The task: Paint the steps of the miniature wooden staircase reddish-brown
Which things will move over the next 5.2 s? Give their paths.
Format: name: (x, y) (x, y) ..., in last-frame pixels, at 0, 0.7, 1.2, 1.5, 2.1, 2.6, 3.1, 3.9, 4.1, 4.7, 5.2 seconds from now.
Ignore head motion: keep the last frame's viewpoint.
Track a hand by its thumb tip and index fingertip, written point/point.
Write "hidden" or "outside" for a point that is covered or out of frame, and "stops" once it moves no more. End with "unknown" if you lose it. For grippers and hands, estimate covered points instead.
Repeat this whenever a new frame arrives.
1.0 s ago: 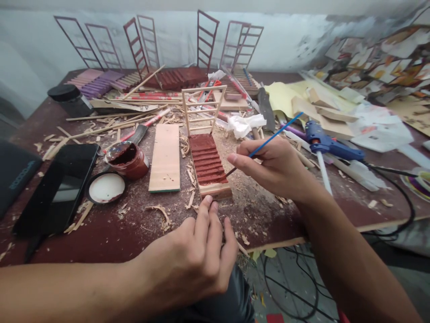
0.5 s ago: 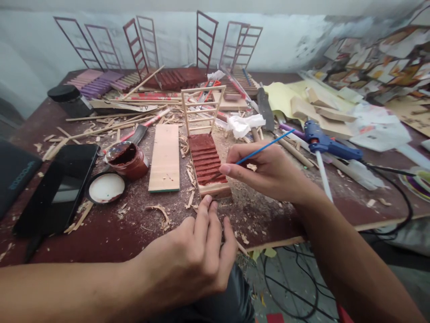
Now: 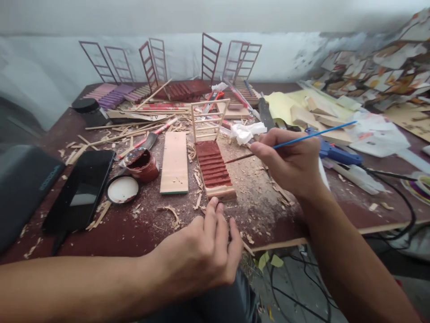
thin blue paintbrush: (290, 143) (269, 132) (273, 132) (254, 121) (154, 140) (248, 102) (228, 125) (219, 131) (218, 131) (219, 131) (221, 129)
left hand: (229, 244)/(234, 220) (244, 254)/(238, 215) (244, 255)/(238, 212) (243, 253)/(237, 209) (241, 250)/(233, 209) (241, 250)/(235, 210) (240, 248)/(235, 211) stops
right hand: (251, 145)/(266, 161) (250, 137)/(255, 138) (257, 135)/(254, 136) (221, 132)/(226, 130) (140, 151)/(145, 156) (239, 100)/(242, 119) (217, 129)/(220, 142) (208, 144)/(213, 153) (206, 144)/(212, 154) stops

